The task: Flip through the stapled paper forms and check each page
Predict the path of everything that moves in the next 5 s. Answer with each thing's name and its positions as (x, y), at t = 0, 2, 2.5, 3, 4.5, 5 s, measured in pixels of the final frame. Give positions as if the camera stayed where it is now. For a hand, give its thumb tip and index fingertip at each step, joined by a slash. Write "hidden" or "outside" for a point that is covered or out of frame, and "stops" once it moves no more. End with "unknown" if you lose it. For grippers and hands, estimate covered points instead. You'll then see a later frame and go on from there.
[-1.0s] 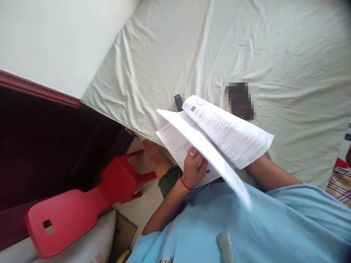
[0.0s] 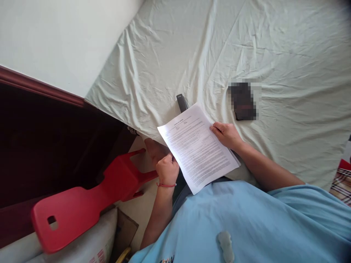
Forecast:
stack of white printed paper forms: (199, 148) (211, 143) (211, 143) (200, 148) (209, 145) (210, 145)
left hand: (173, 157)/(175, 160) (221, 182)/(225, 178) (221, 182)/(225, 178) (189, 154)/(189, 157) (213, 185)/(220, 176) (220, 186)/(224, 180)

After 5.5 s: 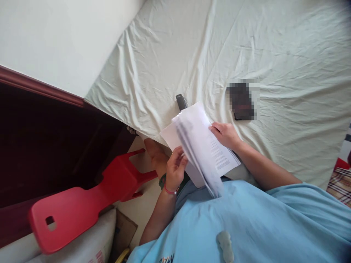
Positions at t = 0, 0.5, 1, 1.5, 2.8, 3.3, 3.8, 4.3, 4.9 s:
stack of white printed paper forms: (200, 146) (198, 149) (198, 143) (196, 145) (214, 153) (213, 154) (212, 153) (213, 154) (214, 146)
left hand: (186, 156)/(189, 152) (174, 149)/(173, 145) (176, 149)/(169, 146) (179, 149)/(176, 140) (197, 141)/(200, 136) (197, 140)/(197, 142) (194, 142)/(198, 139) (189, 136)/(194, 140) (189, 130)/(188, 132)
right hand: (209, 128)/(212, 133) (210, 128)/(217, 134) (215, 125)/(216, 130) (214, 129)/(214, 134) (185, 124)/(187, 128) (177, 131)/(168, 130) (179, 124)/(177, 122) (189, 118)/(192, 123) (192, 111)/(193, 115)

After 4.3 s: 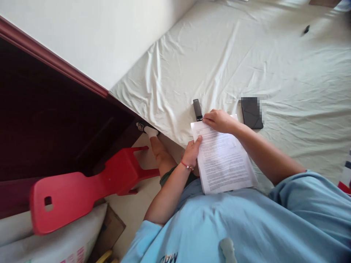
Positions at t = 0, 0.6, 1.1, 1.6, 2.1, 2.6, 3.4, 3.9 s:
stack of white printed paper forms: (223, 155) (222, 149) (222, 149) (223, 151) (217, 152) (216, 145) stops
left hand: (204, 135)/(206, 140) (201, 131)/(200, 133) (198, 132)/(200, 133) (200, 133)/(199, 136) (193, 143)/(192, 145) (196, 143)/(197, 141) (206, 152)/(206, 150) (205, 149)/(204, 148)
right hand: (204, 120)/(206, 125) (206, 116)/(205, 119) (209, 118)/(196, 116) (210, 118)/(200, 112) (225, 130)/(226, 122) (234, 129)/(230, 134) (233, 128)/(228, 130) (235, 128)/(236, 132)

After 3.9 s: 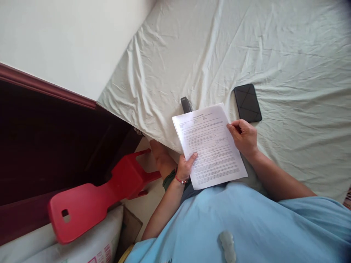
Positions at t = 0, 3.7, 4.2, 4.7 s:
right hand: (229, 125)/(230, 129) (234, 142)/(215, 137) (235, 167)/(219, 166) (230, 127)/(227, 125)

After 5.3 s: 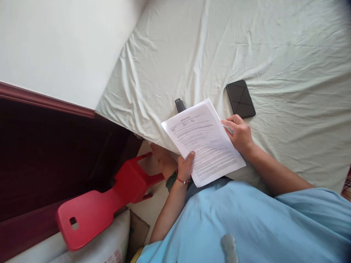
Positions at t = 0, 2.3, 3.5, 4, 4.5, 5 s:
right hand: (222, 126)/(219, 123) (218, 134)/(215, 136) (219, 130)/(215, 123) (220, 129)/(219, 120) (217, 141)/(215, 142) (222, 131)/(216, 129)

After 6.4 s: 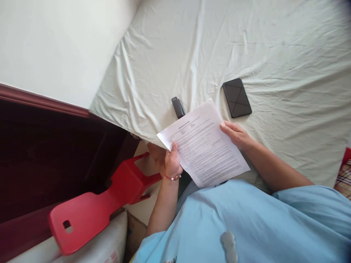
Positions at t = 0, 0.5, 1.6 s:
left hand: (175, 141)/(179, 137) (180, 142)/(180, 147) (184, 132)/(182, 137)
right hand: (219, 125)/(210, 130) (216, 124)/(219, 134) (196, 120)/(181, 111)

